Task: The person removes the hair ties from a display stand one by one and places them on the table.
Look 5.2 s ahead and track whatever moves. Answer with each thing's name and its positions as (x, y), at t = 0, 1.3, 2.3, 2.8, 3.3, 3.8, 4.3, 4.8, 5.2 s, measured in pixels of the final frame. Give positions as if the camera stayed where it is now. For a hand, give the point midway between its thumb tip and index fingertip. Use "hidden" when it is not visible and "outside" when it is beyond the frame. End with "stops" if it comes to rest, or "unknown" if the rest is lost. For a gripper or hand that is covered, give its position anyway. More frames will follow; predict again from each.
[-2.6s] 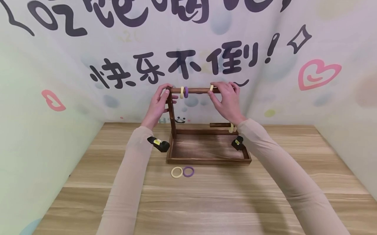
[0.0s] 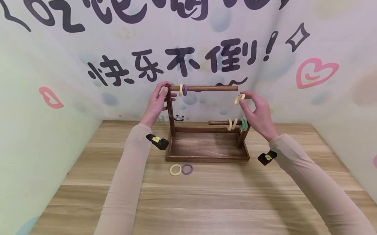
pale yellow hair tie: (240, 99) (220, 128) (212, 148) (208, 152) (206, 157) (203, 161) (201, 165) (200, 165) (199, 167)
right hand: (239, 97) (220, 127) (211, 147) (208, 153) (205, 157) (203, 162) (201, 165) stops

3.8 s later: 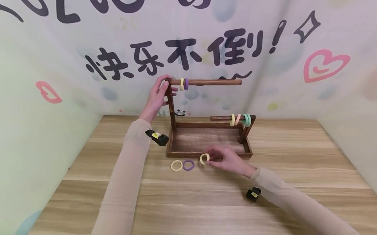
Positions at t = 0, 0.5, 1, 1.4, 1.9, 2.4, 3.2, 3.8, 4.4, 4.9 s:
pale yellow hair tie: (204, 159) (203, 162) (202, 163) (201, 164) stops
right hand: (205, 159) (202, 162) (201, 161) (200, 162) (201, 162) (205, 155) (205, 136) (200, 120) (195, 102) (191, 88)

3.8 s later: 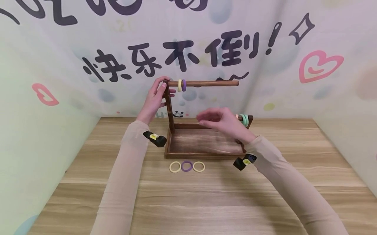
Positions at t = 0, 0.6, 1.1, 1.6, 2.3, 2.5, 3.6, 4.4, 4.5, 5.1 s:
purple hair tie: (184, 86) (184, 86) (184, 86) (183, 85) (184, 85) (183, 85) (188, 83) (198, 82) (201, 82) (213, 82)
right hand: (198, 120) (193, 103) (189, 90) (182, 82) (182, 82) (182, 83) (183, 83) (194, 82) (197, 81) (210, 82)

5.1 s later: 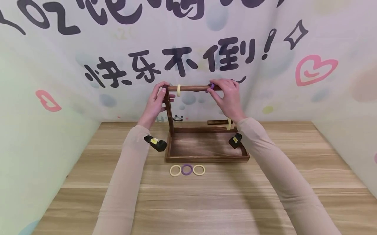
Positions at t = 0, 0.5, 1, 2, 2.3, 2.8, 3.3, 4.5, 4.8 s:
purple hair tie: (211, 86) (221, 86) (228, 86) (243, 89) (246, 94) (249, 101) (244, 111) (222, 147) (219, 153)
right hand: (208, 86) (217, 86) (225, 85) (243, 87) (246, 93) (249, 100) (245, 109) (222, 147) (219, 154)

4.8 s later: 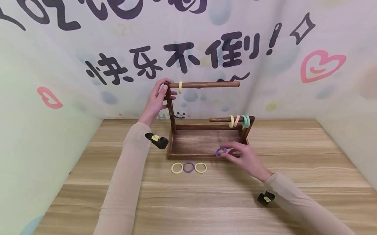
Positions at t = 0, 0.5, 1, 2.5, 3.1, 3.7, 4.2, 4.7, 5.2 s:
purple hair tie: (221, 151) (217, 160) (214, 164) (213, 168) stops
right hand: (221, 152) (216, 159) (214, 162) (212, 156) (212, 147) (203, 134) (198, 125) (197, 111) (192, 95)

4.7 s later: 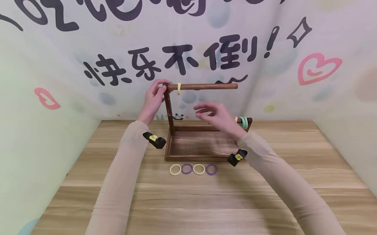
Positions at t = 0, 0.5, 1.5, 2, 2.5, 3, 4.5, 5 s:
pale yellow hair tie: (179, 89) (179, 89) (179, 87) (179, 87) (180, 86) (188, 85) (213, 84) (222, 84)
right hand: (195, 112) (190, 96) (177, 86) (177, 86) (178, 86) (186, 85) (211, 84) (220, 84)

